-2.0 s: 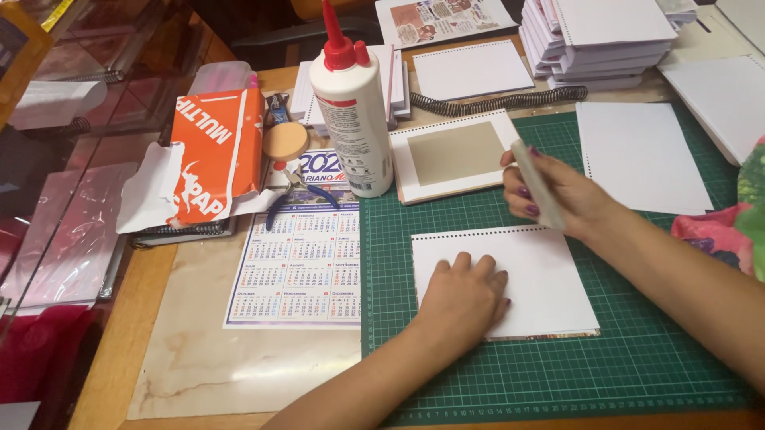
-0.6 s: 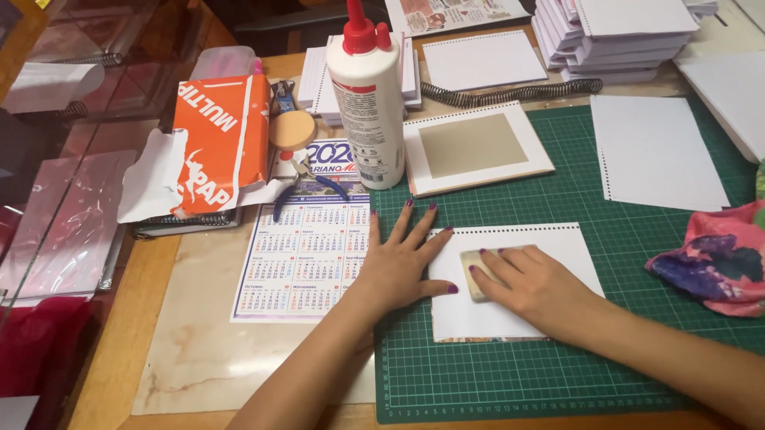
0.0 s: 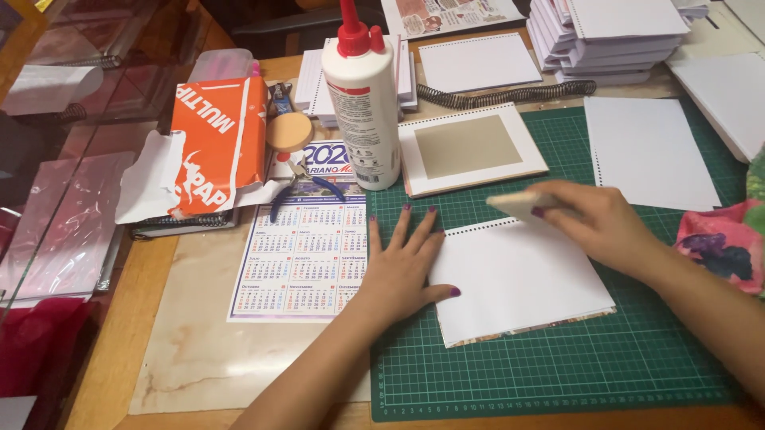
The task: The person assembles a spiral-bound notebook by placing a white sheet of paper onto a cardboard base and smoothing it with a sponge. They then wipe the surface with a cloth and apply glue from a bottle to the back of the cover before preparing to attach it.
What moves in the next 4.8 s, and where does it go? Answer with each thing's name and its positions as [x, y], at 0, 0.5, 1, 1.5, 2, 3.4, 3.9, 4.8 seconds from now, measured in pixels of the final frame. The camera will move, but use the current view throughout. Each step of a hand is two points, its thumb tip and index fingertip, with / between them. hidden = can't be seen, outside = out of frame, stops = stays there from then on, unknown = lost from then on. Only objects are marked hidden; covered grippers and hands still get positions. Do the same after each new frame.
beige rectangular smoothing sponge: [526, 207] [503, 209] [485, 223] [471, 222] [498, 246] [446, 260] [469, 242] [463, 318]
left hand: [460, 292]/[441, 233] [487, 246]/[484, 230] [447, 216]/[460, 221] [497, 246]/[436, 178] [460, 220]/[475, 203] [449, 293]/[424, 231] [428, 223]/[458, 217] [455, 235]/[480, 226]
right hand: [549, 216]/[530, 188] [518, 215]/[513, 174] [500, 218]/[491, 197] [487, 223]/[494, 211] [488, 245]/[476, 214] [459, 261]/[445, 259] [490, 245]/[471, 234] [483, 319]/[459, 310]

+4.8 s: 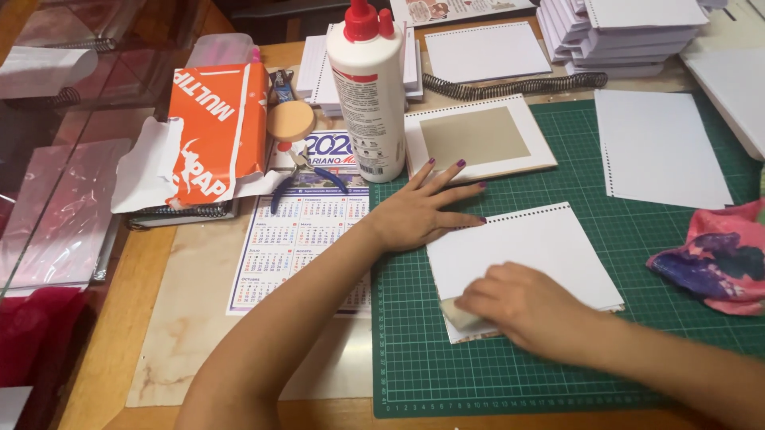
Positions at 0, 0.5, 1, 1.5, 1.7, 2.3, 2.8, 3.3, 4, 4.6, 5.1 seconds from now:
beige rectangular smoothing sponge: [464, 314] [478, 324] [506, 300] [497, 243] [497, 238] [491, 239] [509, 233] [575, 221] [541, 255] [545, 231] [550, 215]
left hand: [457, 230]/[483, 221] [455, 227]/[480, 221] [453, 230]/[481, 223] [476, 225]/[503, 218] [472, 225]/[502, 217] [473, 226]/[502, 218] [483, 224]/[509, 217] [498, 217]/[510, 216] [530, 214]/[552, 211] stops
right hand: [484, 316]/[460, 306] [492, 328]/[476, 325] [520, 313]/[503, 295] [512, 248]/[500, 239] [511, 241]/[496, 233] [508, 242]/[491, 236] [517, 241]/[503, 229] [606, 227]/[586, 211] [561, 259]/[549, 253] [564, 228]/[549, 226] [569, 219]/[551, 207]

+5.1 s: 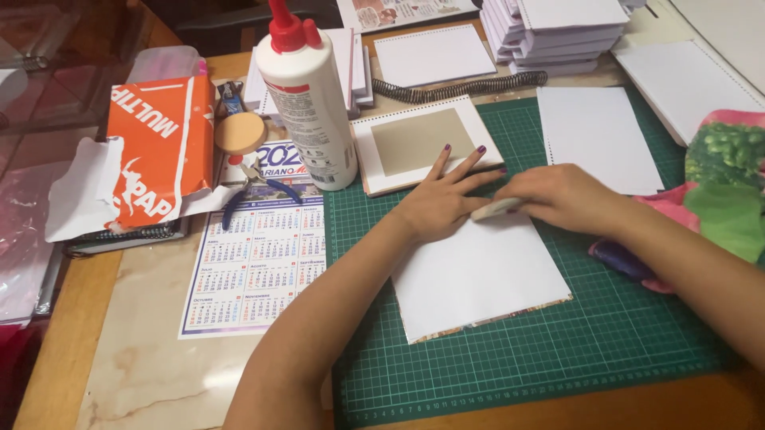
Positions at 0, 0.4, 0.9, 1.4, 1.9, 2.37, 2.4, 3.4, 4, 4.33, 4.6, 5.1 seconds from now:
beige rectangular smoothing sponge: [498, 209] [534, 287] [496, 307] [467, 285] [498, 275] [521, 263] [507, 267] [501, 206] [534, 279] [525, 270] [542, 291] [605, 234]
left hand: [476, 212]/[498, 203] [475, 207]/[502, 202] [475, 210]/[502, 204] [441, 223]/[462, 194] [449, 234]/[455, 205] [448, 234]/[453, 200] [448, 234]/[452, 200] [482, 216]/[498, 199] [484, 216]/[502, 202] [485, 216]/[502, 202] [485, 216]/[502, 202] [475, 213]/[516, 200]
right hand: [517, 212]/[499, 201] [555, 286]/[535, 283] [507, 301]/[492, 300] [471, 277]/[454, 287] [501, 285]/[489, 307] [519, 265]/[501, 280] [504, 269]/[485, 281] [519, 210]/[495, 189] [552, 281]/[539, 277] [540, 268]/[535, 264] [556, 288]/[553, 286] [607, 239]/[579, 203]

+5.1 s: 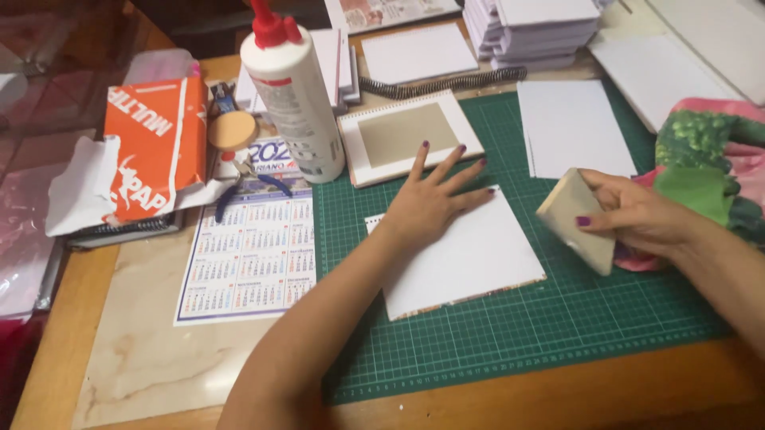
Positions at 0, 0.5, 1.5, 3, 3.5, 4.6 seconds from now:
beige rectangular smoothing sponge: [578, 221] [638, 206] [640, 179] [479, 264] [421, 289] [422, 280]
pink, green and purple patterned cloth: [696, 173] [696, 173] [738, 181] [590, 249] stops
left hand: [456, 205]/[495, 191] [523, 221]/[510, 210] [604, 222]/[620, 215] [598, 324]/[553, 255] [599, 326]/[549, 252] [598, 320]/[547, 249]
right hand: [580, 226]/[555, 193] [645, 205]/[628, 163] [650, 190]/[664, 148] [486, 256]/[487, 261] [418, 295]/[427, 291] [419, 292]/[425, 278]

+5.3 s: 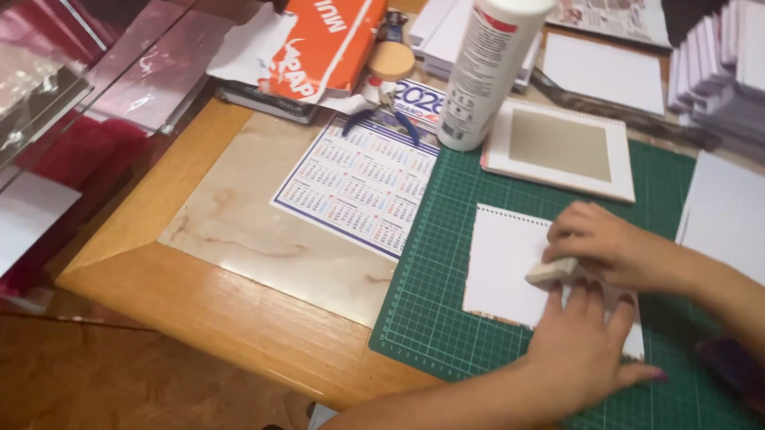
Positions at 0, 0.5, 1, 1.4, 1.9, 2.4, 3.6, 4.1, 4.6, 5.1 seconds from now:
beige rectangular smoothing sponge: [553, 271] [542, 254] [524, 226] [638, 169] [569, 256] [492, 236] [481, 278] [515, 253] [506, 253] [503, 250]
left hand: [659, 375]/[626, 291] [666, 381]/[626, 290] [663, 385]/[621, 298] [663, 380]/[620, 298] [663, 379]/[617, 297] [662, 380]/[615, 301] [666, 384]/[622, 305] [664, 383]/[626, 296] [665, 381]/[622, 316] [664, 383]/[621, 329]
right hand: [564, 261]/[546, 262] [556, 266]/[521, 256] [528, 246]/[503, 204] [635, 159]/[622, 128] [585, 239]/[562, 253] [484, 219]/[484, 231] [476, 269]/[482, 274] [535, 285]/[497, 278] [520, 284]/[484, 276] [517, 280]/[481, 273]

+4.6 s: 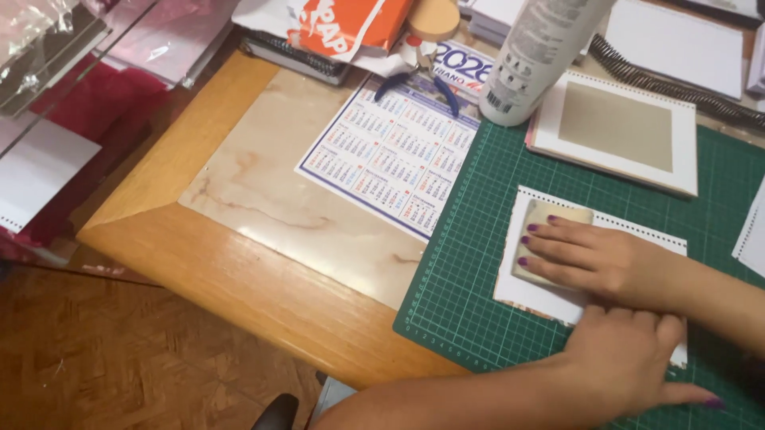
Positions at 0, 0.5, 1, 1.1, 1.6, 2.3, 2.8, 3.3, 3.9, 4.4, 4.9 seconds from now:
beige rectangular smoothing sponge: [552, 244] [549, 240] [669, 171] [659, 177] [547, 205] [514, 274] [510, 304] [616, 304] outside outside [735, 343]
left hand: [713, 398]/[665, 322] [711, 400]/[663, 335] [628, 340]/[644, 309] [517, 226]/[556, 208] [538, 195]/[557, 158] [541, 197]/[548, 163] [543, 197]/[550, 163] [539, 195]/[558, 162] outside/[741, 320] [731, 332]/[726, 334] [598, 227]/[606, 209]
right hand: [564, 280]/[524, 266] [561, 274]/[520, 263] [667, 171]/[670, 146] [669, 187]/[664, 165] [562, 222]/[555, 206] [527, 283]/[520, 279] [528, 308]/[519, 307] [605, 288]/[588, 271] outside outside outside/[747, 325]

